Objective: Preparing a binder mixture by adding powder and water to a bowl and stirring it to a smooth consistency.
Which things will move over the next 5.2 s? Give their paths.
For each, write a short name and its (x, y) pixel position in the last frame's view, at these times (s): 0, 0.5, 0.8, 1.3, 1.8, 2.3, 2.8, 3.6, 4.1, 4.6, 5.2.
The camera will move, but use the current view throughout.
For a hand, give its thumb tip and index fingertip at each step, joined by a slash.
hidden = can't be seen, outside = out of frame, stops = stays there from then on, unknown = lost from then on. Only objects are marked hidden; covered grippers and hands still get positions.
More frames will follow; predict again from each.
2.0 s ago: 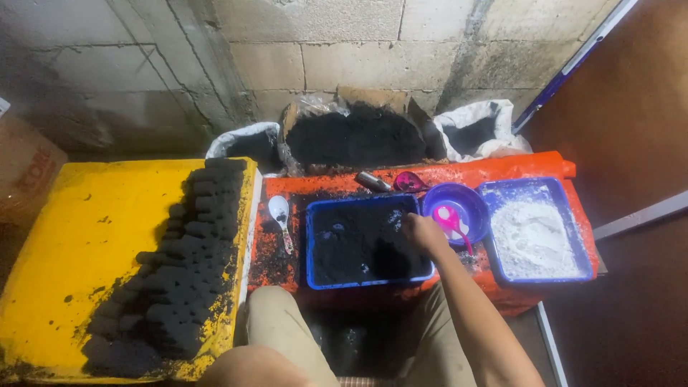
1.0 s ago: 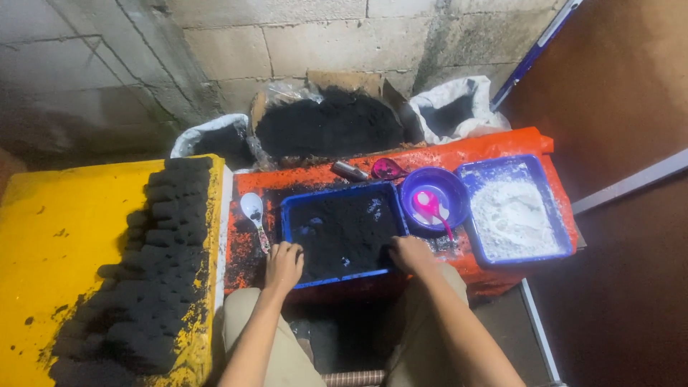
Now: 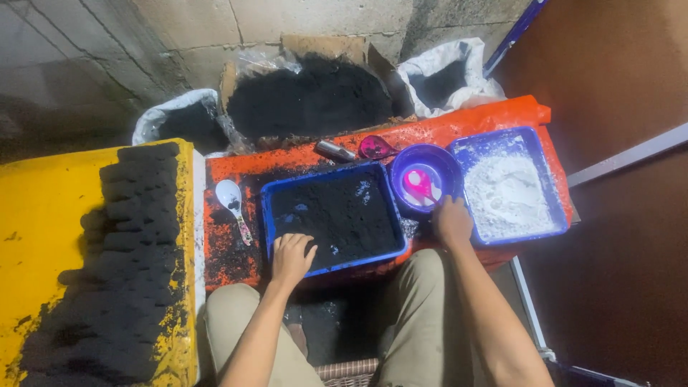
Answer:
bright pink plastic spoon: (423, 188) (431, 192) (433, 187) (436, 190) (521, 168) (530, 178) (507, 186) (457, 187) (459, 185) (466, 184) (541, 158)
left hand: (314, 247)/(311, 241) (319, 247)/(317, 239) (319, 247)/(318, 240) (326, 242)/(324, 240) (410, 203)/(400, 200) (411, 195)/(397, 188) (412, 196)/(398, 183) (411, 195)/(397, 183) (410, 191)/(399, 185) stops
right hand: (438, 209)/(445, 206) (452, 206)/(452, 199) (453, 207)/(453, 206) (454, 198)/(459, 204) (540, 181)/(540, 182) (546, 188)/(544, 191) (521, 193)/(517, 197) (476, 194)/(471, 202) (477, 203)/(474, 193) (484, 195)/(479, 192) (555, 174)/(552, 168)

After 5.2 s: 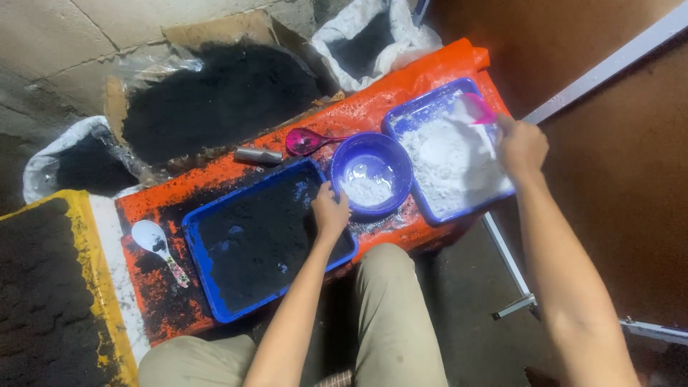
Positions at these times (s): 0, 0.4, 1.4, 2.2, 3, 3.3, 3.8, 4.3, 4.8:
round purple plastic bowl: (371, 173) (372, 174) (374, 179) (376, 181) (283, 294) (277, 319) (291, 314) stops
bright pink plastic spoon: (483, 112) (483, 142) (411, 166) (392, 177) (301, 273) (293, 289) (291, 296) (290, 299) (297, 277)
left hand: (343, 192)/(334, 185) (341, 192)/(333, 185) (344, 196)/(334, 188) (340, 199)/(333, 190) (232, 316)/(225, 307) (224, 336)/(228, 326) (240, 318)/(246, 323) (241, 317)/(247, 323) (236, 318)/(242, 315)
right hand: (499, 128)/(496, 122) (496, 154)/(494, 150) (431, 178)/(428, 178) (417, 204)/(409, 189) (324, 296)/(317, 282) (314, 309)/(308, 297) (314, 318)/(298, 312) (315, 320)/(299, 314) (323, 301)/(308, 291)

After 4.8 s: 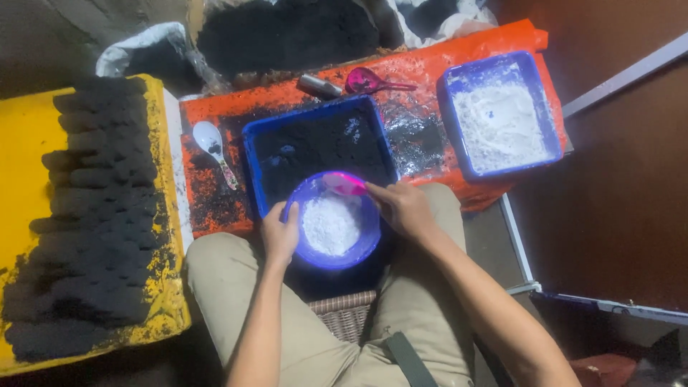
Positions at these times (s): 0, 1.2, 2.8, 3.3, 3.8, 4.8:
bright pink plastic spoon: (348, 184) (338, 195) (343, 174) stops
stainless steel kettle: hidden hidden hidden hidden (582, 242) (459, 202)
left hand: (293, 202)/(296, 204) (307, 204)/(313, 206) (308, 207)/(310, 207) (313, 201)/(316, 200) (297, 203)/(306, 197) (295, 199)/(311, 194)
right hand: (377, 197)/(366, 186) (359, 189)/(353, 182) outside unknown

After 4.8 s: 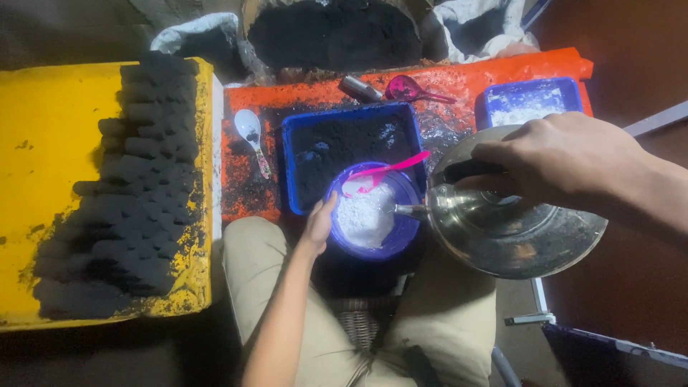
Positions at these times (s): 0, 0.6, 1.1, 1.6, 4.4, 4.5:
round purple plastic bowl: (373, 211) (374, 212) (373, 212) (374, 211) (351, 199) (355, 200)
left hand: (335, 193)/(347, 192) (336, 193)/(345, 195) (335, 193)/(346, 194) (335, 192)/(350, 194) (304, 191)/(310, 193) (313, 190)/(317, 185)
right hand: (478, 194)/(474, 166) (445, 192)/(464, 162) (445, 197)/(454, 168) (458, 198)/(466, 169) unknown

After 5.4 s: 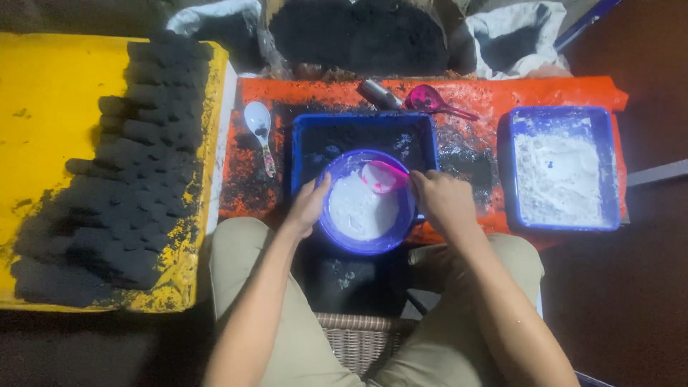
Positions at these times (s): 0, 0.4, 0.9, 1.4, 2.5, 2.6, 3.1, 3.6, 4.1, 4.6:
round purple plastic bowl: (365, 201) (363, 204) (369, 208) (365, 205) (367, 206) (368, 207) (364, 200) (375, 209) (389, 219) (408, 226)
bright pink plastic spoon: (386, 175) (358, 190) (385, 181) (356, 220) (387, 179) (368, 184) (393, 194) (357, 212) (398, 202) (415, 239)
left hand: (333, 172)/(347, 176) (331, 174)/(345, 186) (335, 176)/(350, 185) (329, 175)/(343, 178) (332, 175)/(348, 181) (332, 175)/(348, 181) (327, 173)/(344, 181) (339, 181)/(353, 184) (355, 192)/(366, 198) (375, 201)/(385, 203)
right hand: (413, 185)/(412, 178) (394, 211)/(376, 196) (406, 210)/(397, 185) (395, 237)/(372, 215) (411, 210)/(396, 182) (395, 213)/(378, 186) (419, 222)/(405, 197) (387, 232)/(370, 210) (420, 220)/(409, 202) (444, 250)/(432, 239)

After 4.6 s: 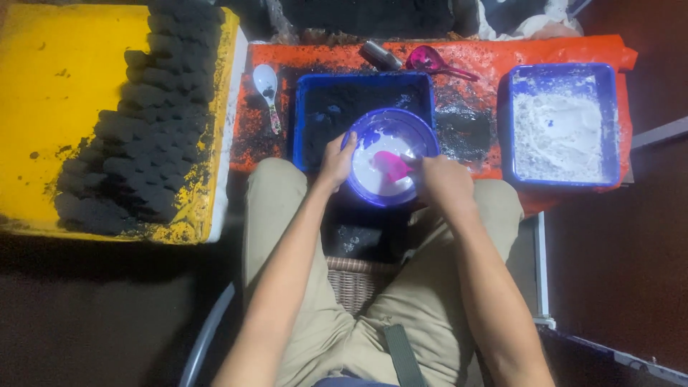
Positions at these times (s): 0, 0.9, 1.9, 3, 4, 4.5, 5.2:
round purple plastic bowl: (389, 157) (386, 125) (381, 101) (375, 77) (366, 80) (369, 65) (374, 74)
bright pink plastic spoon: (393, 166) (391, 122) (371, 83) (355, 96) (348, 95) (356, 65) (350, 78)
left hand: (357, 132)/(368, 137) (349, 96)/(362, 103) (343, 70)/(354, 77) (333, 47)/(348, 62) (322, 44)/(337, 62) (326, 33)/(341, 49) (339, 37)/(350, 50)
right hand: (424, 181)/(414, 173) (416, 148)/(405, 132) (395, 109)/(384, 90) (386, 124)/(369, 95) (379, 111)/(360, 88) (383, 93)/(368, 62) (383, 103)/(359, 74)

